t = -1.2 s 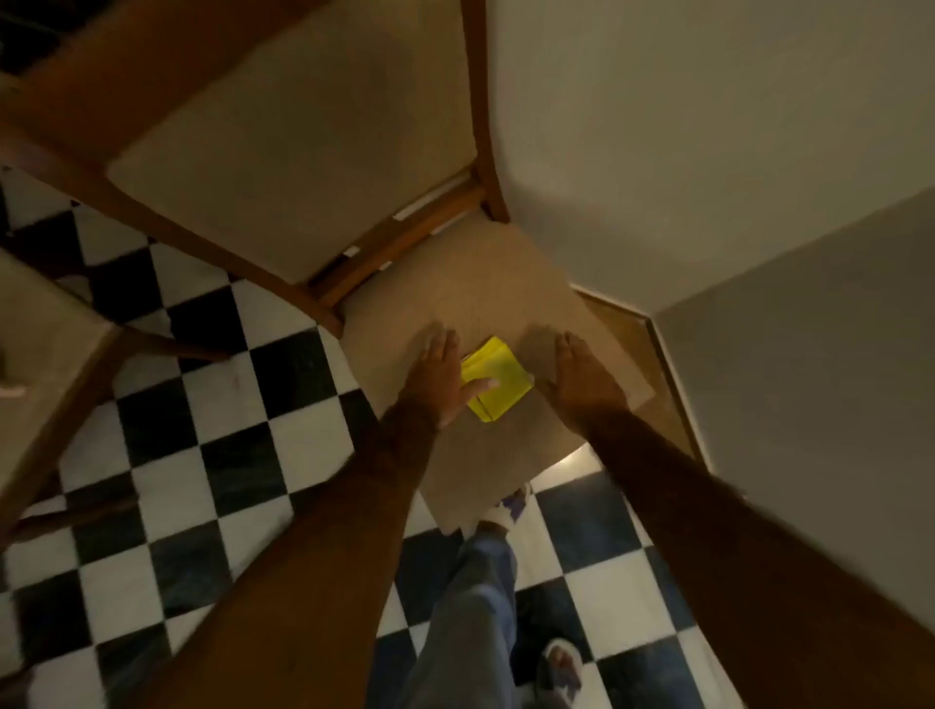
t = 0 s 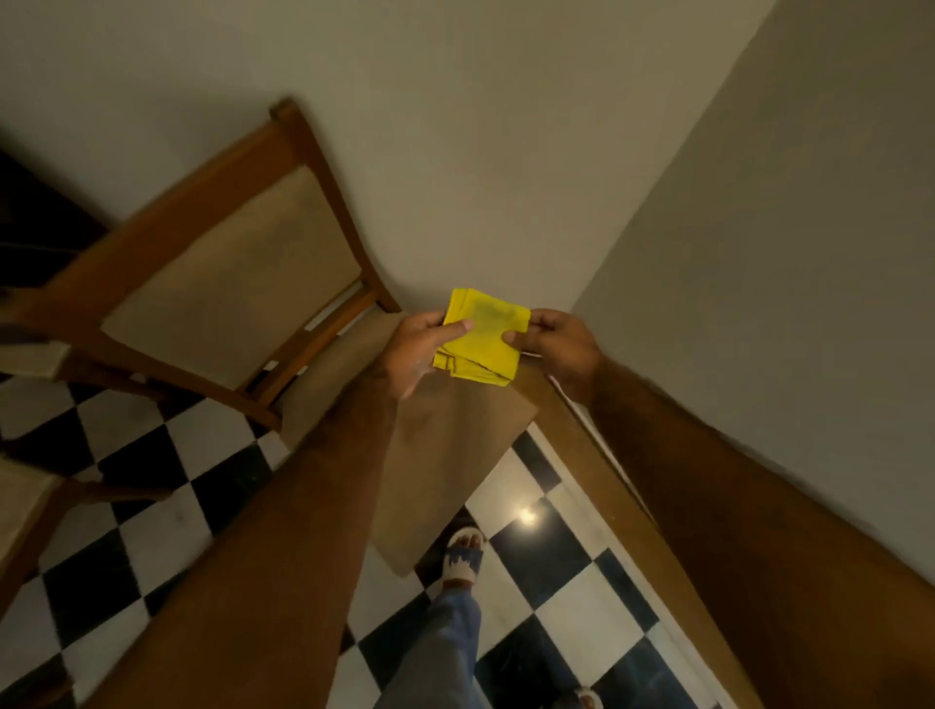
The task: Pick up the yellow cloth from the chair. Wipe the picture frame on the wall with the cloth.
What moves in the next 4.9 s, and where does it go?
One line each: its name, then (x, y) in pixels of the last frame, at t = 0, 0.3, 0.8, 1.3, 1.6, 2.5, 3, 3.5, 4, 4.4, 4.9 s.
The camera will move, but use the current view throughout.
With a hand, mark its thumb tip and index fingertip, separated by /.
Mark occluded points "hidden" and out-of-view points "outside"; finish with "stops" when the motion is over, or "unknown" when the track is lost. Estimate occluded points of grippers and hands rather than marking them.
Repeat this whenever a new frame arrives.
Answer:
folded yellow cloth: (482, 336) (604, 248) hidden hidden hidden hidden hidden hidden hidden hidden hidden
left hand: (470, 328)/(474, 324) (593, 235)/(588, 223) unknown
right hand: (507, 341)/(509, 328) (647, 281)/(636, 267) unknown

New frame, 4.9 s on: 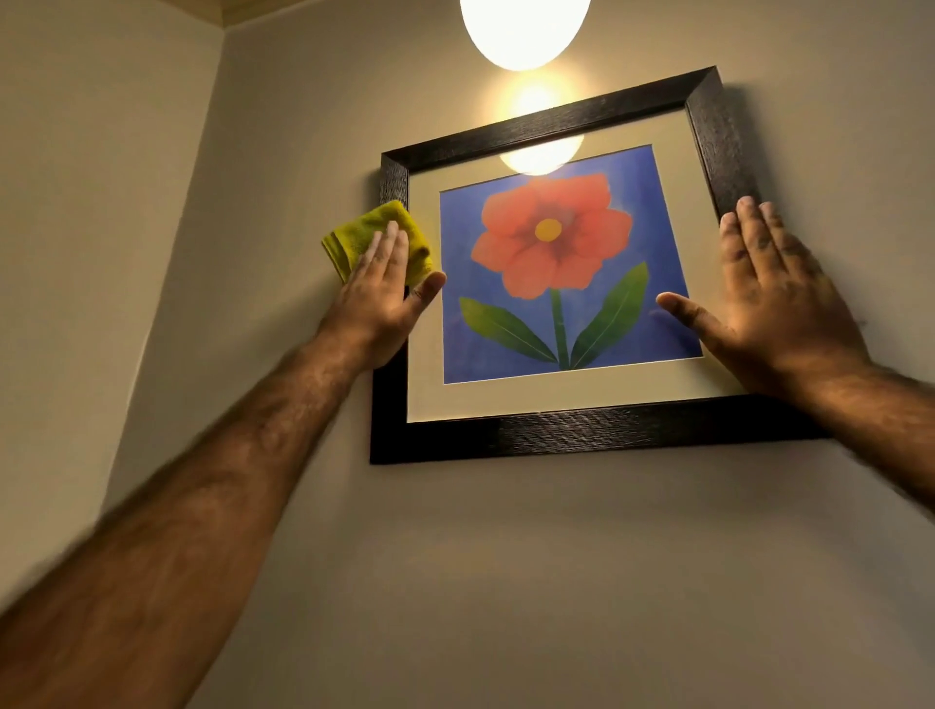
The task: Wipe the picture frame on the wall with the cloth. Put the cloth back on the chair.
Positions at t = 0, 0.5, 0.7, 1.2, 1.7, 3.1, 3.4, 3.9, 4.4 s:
folded yellow cloth: (378, 247) (371, 367) (389, 384) (381, 383) (329, 390) hidden hidden hidden hidden
left hand: (437, 280)/(397, 237) (426, 393)/(402, 359) (374, 354)/(391, 333) (380, 351)/(361, 340) (306, 364)/(287, 354) unknown
right hand: (670, 295)/(743, 211) (670, 291)/(744, 211) (670, 290)/(744, 210) (669, 294)/(743, 212) (596, 329)/(646, 232) unknown

